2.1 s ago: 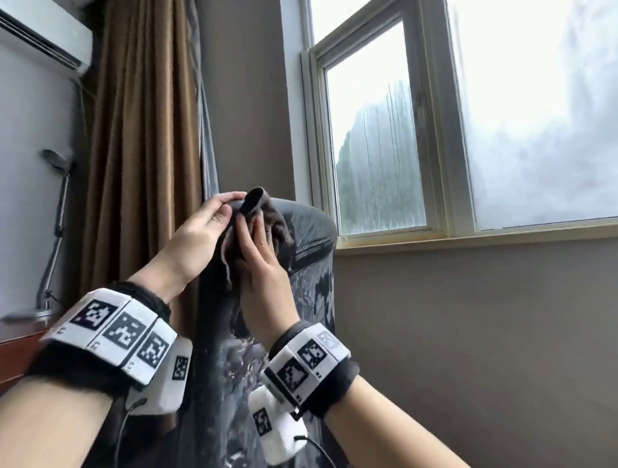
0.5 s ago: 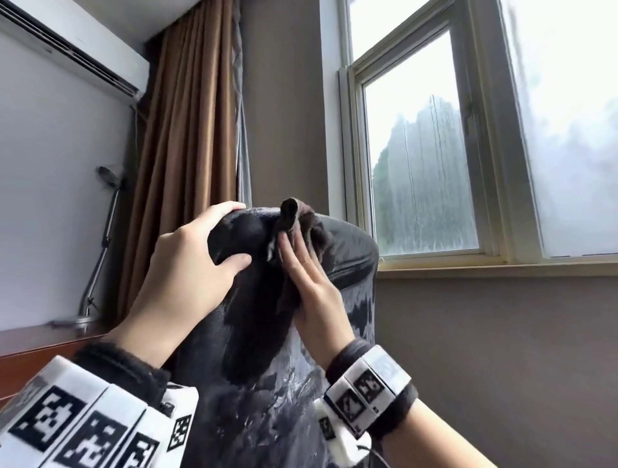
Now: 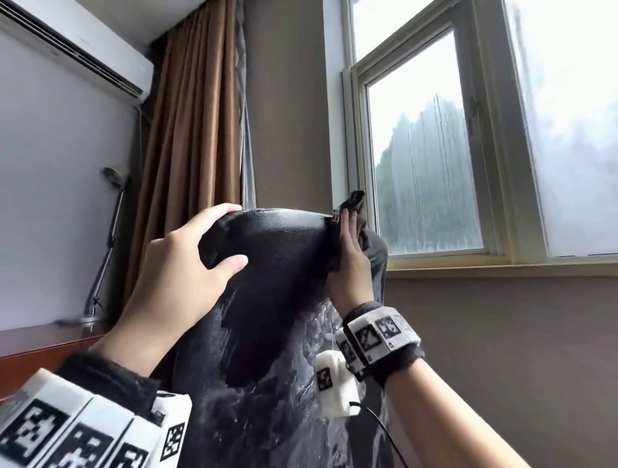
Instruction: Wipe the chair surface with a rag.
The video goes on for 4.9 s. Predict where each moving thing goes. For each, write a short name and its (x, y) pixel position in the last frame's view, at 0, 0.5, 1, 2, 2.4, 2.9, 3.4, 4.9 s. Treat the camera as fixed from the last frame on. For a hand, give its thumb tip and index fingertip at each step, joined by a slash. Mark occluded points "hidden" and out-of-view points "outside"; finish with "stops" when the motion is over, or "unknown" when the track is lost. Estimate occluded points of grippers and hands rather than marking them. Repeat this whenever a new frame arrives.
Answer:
pink and gray rag: (348, 224) (315, 235) (289, 274) (374, 241) (385, 249) (396, 270) (296, 330) (218, 403)
black leather swivel chair: (275, 352) (261, 340) (262, 337) (281, 328) (284, 329) (281, 332) (269, 348) (286, 434)
left hand: (245, 254)/(246, 201) (231, 257)/(231, 204) (219, 265)/(216, 208) (263, 277)/(298, 197) (273, 284)/(305, 199) (241, 313)/(274, 217) (257, 300)/(289, 210) (205, 318)/(214, 251)
right hand: (341, 269)/(342, 207) (331, 256)/(324, 227) (304, 304)/(281, 260) (367, 272)/(371, 228) (375, 273)/(382, 238) (383, 289)/(388, 264) (296, 354)/(280, 323) (249, 435)/(210, 395)

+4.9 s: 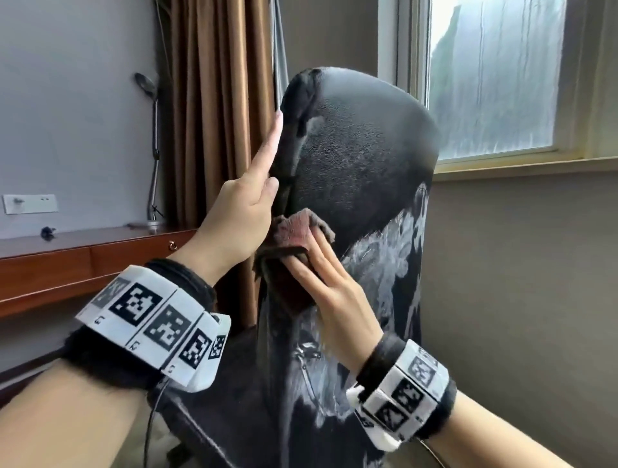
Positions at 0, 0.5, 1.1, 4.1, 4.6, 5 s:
pink and gray rag: (293, 249) (307, 317) (309, 282) (348, 405) (317, 377) (308, 334)
left hand: (278, 176)/(283, 109) (299, 233)/(280, 145) (289, 270)/(273, 234) (291, 395)/(255, 336) (298, 354)/(253, 289) (289, 362)/(306, 279)
right hand: (320, 272)/(284, 244) (326, 346)/(298, 305) (321, 323)/(300, 287) outside (321, 403)/(315, 368) (321, 354)/(301, 338)

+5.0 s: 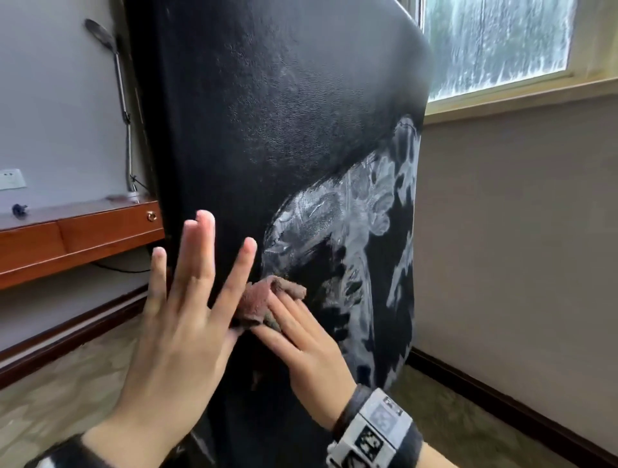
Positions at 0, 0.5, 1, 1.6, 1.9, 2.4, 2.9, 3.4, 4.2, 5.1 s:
pink and gray rag: (263, 303) (322, 194) (275, 232) (393, 166) (389, 177) (369, 210) (296, 298) (312, 269) (365, 244) (216, 150)
black leather swivel chair: (299, 222) (285, 215) (284, 200) (277, 189) (270, 190) (265, 194) (264, 196) (258, 199) (258, 200) (269, 204)
left hand: (241, 335)/(246, 237) (248, 341)/(242, 234) (247, 325)/(243, 218) (273, 328)/(272, 220) (271, 333)/(272, 224) (259, 335)/(257, 230) (265, 331)/(264, 226) (258, 337)/(257, 233) (255, 342)/(261, 243) (249, 374)/(252, 274)
right hand: (278, 325)/(255, 308) (315, 222)/(306, 193) (298, 259)/(263, 239) (385, 198)/(387, 148) (382, 199)/(374, 162) (354, 250)/(351, 202) (301, 324)/(280, 302) (313, 292)/(300, 276) (370, 273)/(359, 229) (245, 187)/(202, 168)

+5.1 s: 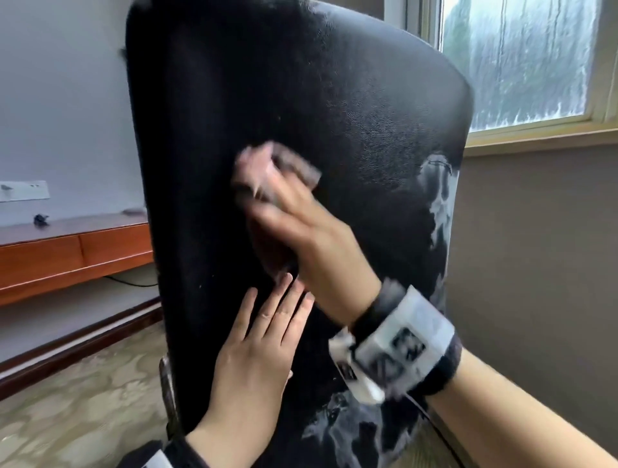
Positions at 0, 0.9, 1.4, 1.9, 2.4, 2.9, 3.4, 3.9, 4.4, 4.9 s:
pink and gray rag: (267, 188) (322, 334) (330, 382) (331, 370) (306, 371) outside outside outside (362, 458) outside
black leather swivel chair: (304, 236) (293, 237) (293, 239) (290, 236) (286, 238) stops
left hand: (279, 411)/(285, 306) (262, 403)/(280, 302) (260, 394)/(281, 302) (260, 386)/(283, 299) (261, 385)/(284, 300) (255, 387)/(281, 304) (277, 422)/(318, 347) (259, 425)/(317, 361) (255, 429)/(317, 361) (259, 431)/(317, 363)
right hand: (293, 224)/(253, 204) (336, 353)/(309, 340) (343, 402)/(327, 386) (330, 405)/(308, 391) (322, 399)/(294, 389) outside/(263, 461) outside outside outside/(354, 452) outside

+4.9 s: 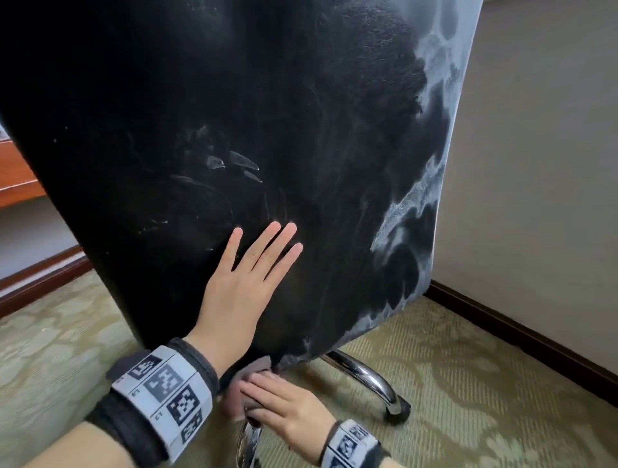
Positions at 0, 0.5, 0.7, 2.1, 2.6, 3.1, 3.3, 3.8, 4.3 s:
pink and gray rag: (245, 386) (275, 359) (300, 364) hidden (433, 202) (448, 165) (394, 206) (431, 165) (438, 67)
black leather swivel chair: (243, 101) (245, 103) (239, 106) hidden (258, 111) (260, 117) (258, 120) (249, 130) (265, 100)
left hand: (239, 300)/(288, 238) (256, 306)/(290, 239) (242, 313)/(280, 243) unknown
right hand: (256, 409)/(239, 389) (296, 375)/(280, 358) (312, 364)/(300, 358) unknown

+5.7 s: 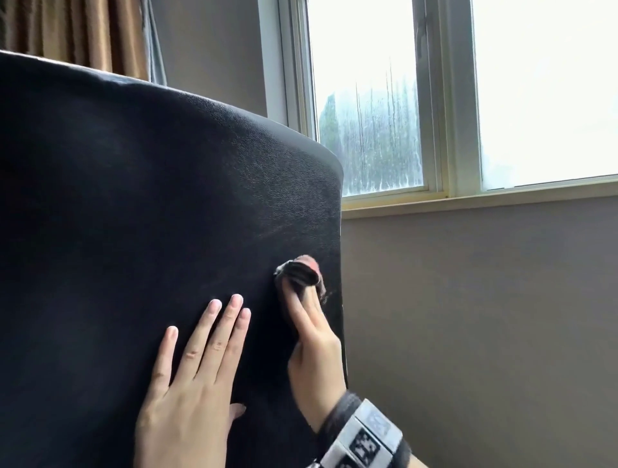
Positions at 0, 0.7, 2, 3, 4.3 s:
pink and gray rag: (300, 278) (355, 221) (296, 463) (347, 420) (302, 358)
black leather swivel chair: (145, 338) (141, 336) (152, 367) (167, 362) (114, 363)
left hand: (229, 446)/(237, 316) (232, 439)/(235, 318) (243, 455)/(244, 357) (250, 446)/(248, 357) outside/(204, 422)
right hand: (317, 337)/(290, 266) (346, 266)/(344, 211) outside/(288, 456) outside/(338, 411) (305, 431)/(297, 359)

